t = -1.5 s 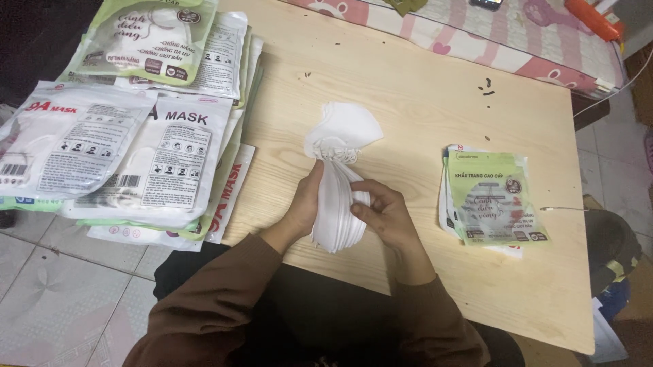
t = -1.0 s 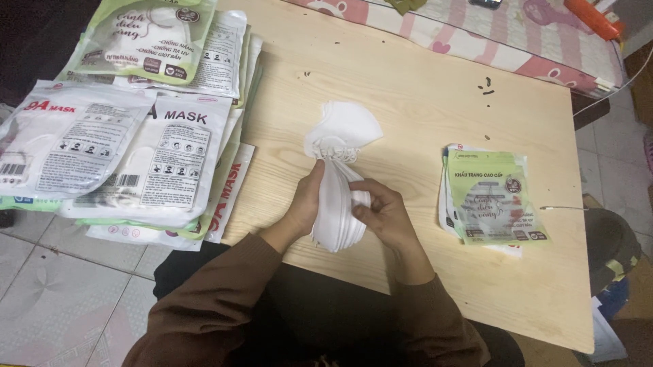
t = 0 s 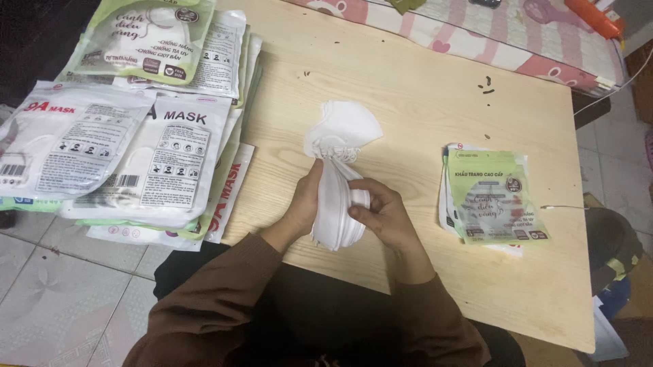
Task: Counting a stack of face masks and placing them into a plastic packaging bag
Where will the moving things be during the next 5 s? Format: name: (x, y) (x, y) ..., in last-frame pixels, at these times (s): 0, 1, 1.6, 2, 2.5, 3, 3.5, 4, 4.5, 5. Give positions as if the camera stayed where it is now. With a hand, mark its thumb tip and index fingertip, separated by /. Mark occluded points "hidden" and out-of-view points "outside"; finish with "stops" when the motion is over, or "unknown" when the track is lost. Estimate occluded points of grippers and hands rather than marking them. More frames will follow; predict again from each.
thick stack of white face masks: (338, 205) (339, 204) (339, 204) (345, 204) (348, 211) (355, 212) (380, 196) (382, 193) (366, 187) (356, 193)
thin stack of white face masks: hidden hidden hidden hidden hidden hidden (320, 165) (319, 137) (319, 137) hidden
left hand: (319, 159)/(335, 171) (317, 158)/(333, 169) (317, 160)/(331, 171) (337, 169)/(336, 171) (352, 192)/(347, 170) (352, 208)/(350, 205) (314, 138)/(328, 136) (390, 156)/(388, 117) (395, 229)/(380, 223) (346, 212)/(346, 194)
right hand: (350, 207)/(348, 181) (354, 202)/(351, 179) (348, 206)/(347, 180) (343, 207)/(362, 161) (351, 204)/(364, 162) (359, 201)/(365, 164) (405, 196)/(402, 172) (402, 193)/(399, 168) (387, 195)/(407, 174) (360, 213)/(366, 180)

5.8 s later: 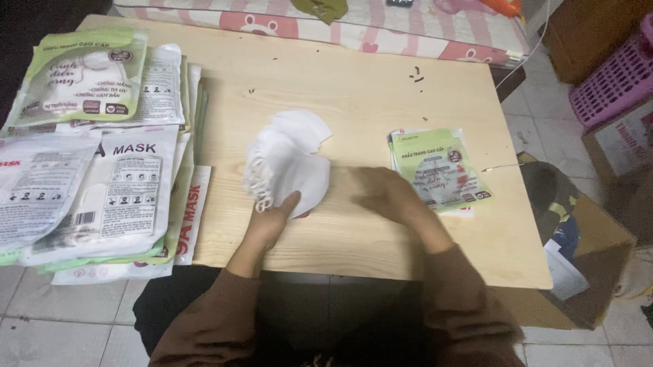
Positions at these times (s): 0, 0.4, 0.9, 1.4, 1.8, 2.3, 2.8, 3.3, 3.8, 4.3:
thick stack of white face masks: (288, 175) (266, 170) (265, 169) (262, 168) (259, 166) (333, 208) (428, 169) (424, 177) (419, 182) (412, 188)
green plastic mask bag: (439, 169) (439, 169) (466, 166) (459, 152) (335, 194) (336, 169) (328, 195) (317, 217) (317, 215) (288, 223)
left hand: (308, 189)/(285, 185) (284, 182)/(280, 183) (281, 182)/(277, 185) (279, 183)/(277, 189) (275, 181)/(273, 187) (317, 205)/(305, 183) (350, 237)/(335, 201) (274, 248)/(291, 241) (331, 249)/(314, 223) (304, 232)/(297, 215)
right hand: (357, 199)/(355, 168) (434, 218)/(424, 192) (454, 207)/(448, 190) (459, 182)/(449, 162) (309, 209)/(310, 174) (351, 220)/(344, 204) (441, 189)/(446, 173) (440, 190)/(443, 177) (435, 193)/(436, 180) (427, 197)/(428, 184)

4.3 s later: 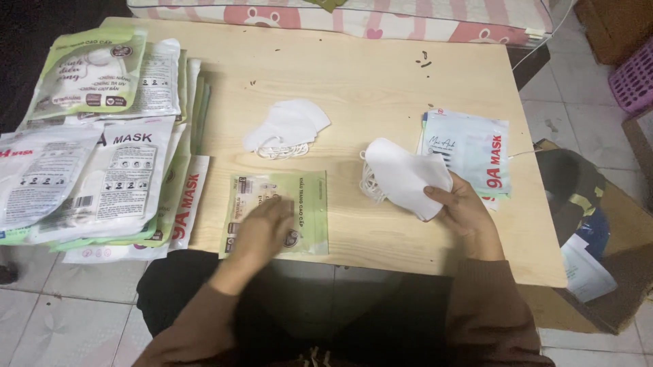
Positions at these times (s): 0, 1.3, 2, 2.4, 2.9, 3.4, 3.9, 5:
thick stack of white face masks: (406, 178) (397, 187) (368, 239) (334, 265) (323, 274) (336, 227) (346, 213) (309, 209)
green plastic mask bag: (278, 213) (275, 214) (273, 204) (291, 207) (287, 200) (295, 187) (292, 203) (315, 210)
left hand: (294, 223)/(288, 206) (316, 227)/(312, 196) (308, 221)/(308, 205) (316, 231)/(316, 224) (274, 215)/(281, 194) (305, 212)/(308, 192) (324, 213)/(324, 195) (366, 234)/(361, 224)
right hand: (422, 188)/(424, 174) (415, 195)/(413, 177) (388, 228)/(378, 208) (348, 251)/(311, 220) (333, 258)/(296, 245) (361, 225)/(355, 201) (353, 216)/(355, 194) (352, 226)/(348, 223)

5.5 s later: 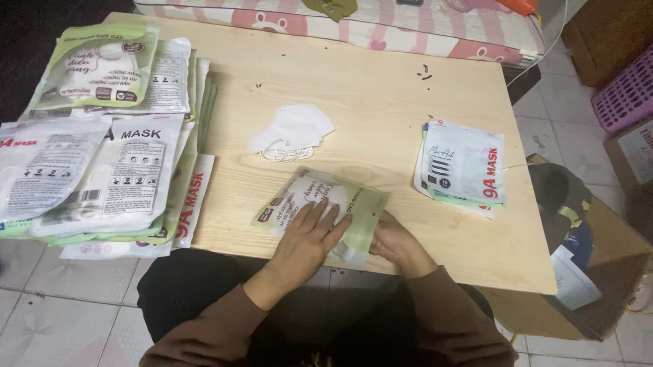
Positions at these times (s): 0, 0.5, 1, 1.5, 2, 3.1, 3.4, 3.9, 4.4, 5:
green plastic mask bag: (323, 212) (343, 234) (337, 229) (344, 219) (337, 240) (321, 197) (322, 194) (192, 118) (68, 168) (66, 170)
left hand: (331, 230)/(351, 217) (322, 212)/(331, 212) (316, 193)/(322, 200) (308, 194)/(315, 193) (317, 205)/(320, 205) (292, 176)/(295, 169) (303, 213)/(298, 197) (318, 243)/(311, 249) (304, 249)/(295, 248) (286, 210)/(284, 196)
right hand: (363, 216)/(352, 216) (378, 213)/(374, 186) (370, 212)/(372, 197) (362, 215)/(366, 201) (353, 240)/(354, 224) (340, 229)/(342, 214) (343, 220)/(342, 207) (211, 141)/(215, 129) (76, 167)/(116, 161) (290, 131)/(312, 112)

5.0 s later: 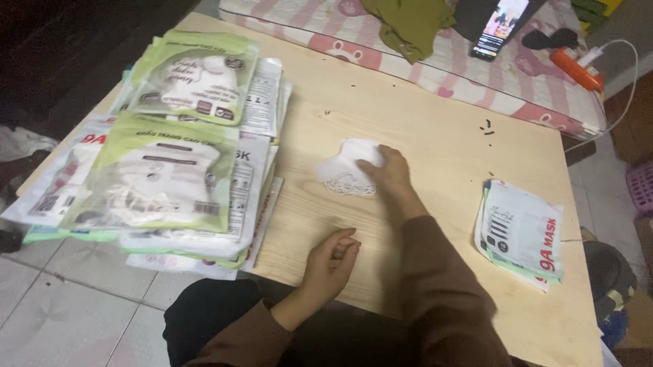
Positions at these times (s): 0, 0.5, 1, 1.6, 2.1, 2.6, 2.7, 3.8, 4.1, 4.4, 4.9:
loose pile of white face masks: (349, 166) (349, 166) (349, 166) (349, 166) (349, 166) (349, 166) (362, 163) (434, 197) (451, 196) stops
thin stack of white face masks: hidden (350, 177) (387, 218) (372, 240) (375, 240) (371, 241) (371, 241) (372, 247) (368, 240) (356, 226) (359, 250)
single white face mask: hidden hidden hidden hidden hidden hidden hidden hidden hidden (423, 200) (383, 247)
left hand: (355, 248)/(355, 233) (347, 221)/(346, 207) (344, 202)/(342, 190) (362, 215)/(369, 214) (361, 211)/(371, 214) (361, 217)/(370, 213) (359, 217)/(369, 214) (365, 213)/(371, 214) (358, 209)/(364, 209) (343, 204)/(351, 201) (365, 217)/(373, 219)
right hand: (358, 162)/(379, 146) (370, 171)/(377, 161) (406, 216)/(404, 201) (396, 219)/(392, 208) (396, 216)/(392, 211) (384, 170)/(384, 168) (372, 160)/(377, 151) (412, 203)/(434, 182) (418, 200)/(427, 187) (437, 200)/(447, 188) (382, 244)/(383, 222)

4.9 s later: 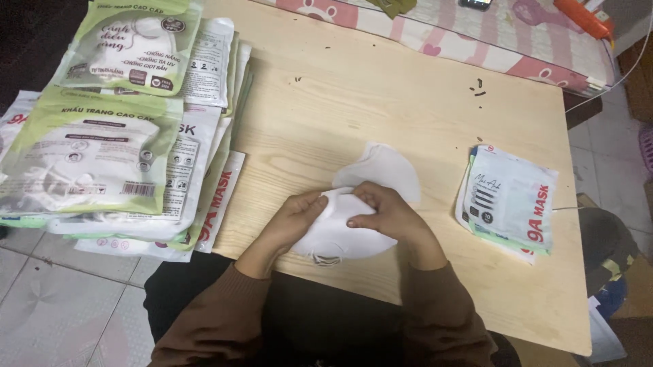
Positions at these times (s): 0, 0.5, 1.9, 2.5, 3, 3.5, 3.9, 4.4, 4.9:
thin stack of white face masks: (324, 230) (337, 231) (327, 213) (337, 223) (336, 219) (331, 218) (327, 221) (336, 223) (333, 219)
single white face mask: hidden hidden (404, 191) (341, 217) hidden hidden hidden hidden hidden
single white face mask: hidden hidden hidden hidden (386, 168) (411, 154) (353, 211) (340, 220) hidden
left hand: (328, 196)/(339, 197) (335, 198)/(347, 200) (310, 190)/(320, 188) (323, 194)/(332, 194) (322, 192)/(332, 193) (316, 191)/(325, 191) (319, 188)/(328, 189) (329, 199)/(334, 196) (321, 195)/(328, 192)
right hand: (349, 223)/(351, 200) (343, 222)/(347, 197) (427, 173)/(432, 161) (356, 198)/(358, 184) (395, 180)/(418, 161) (439, 159)/(442, 155) (366, 196)/(369, 183) (354, 202)/(356, 190) (393, 183)/(417, 160)

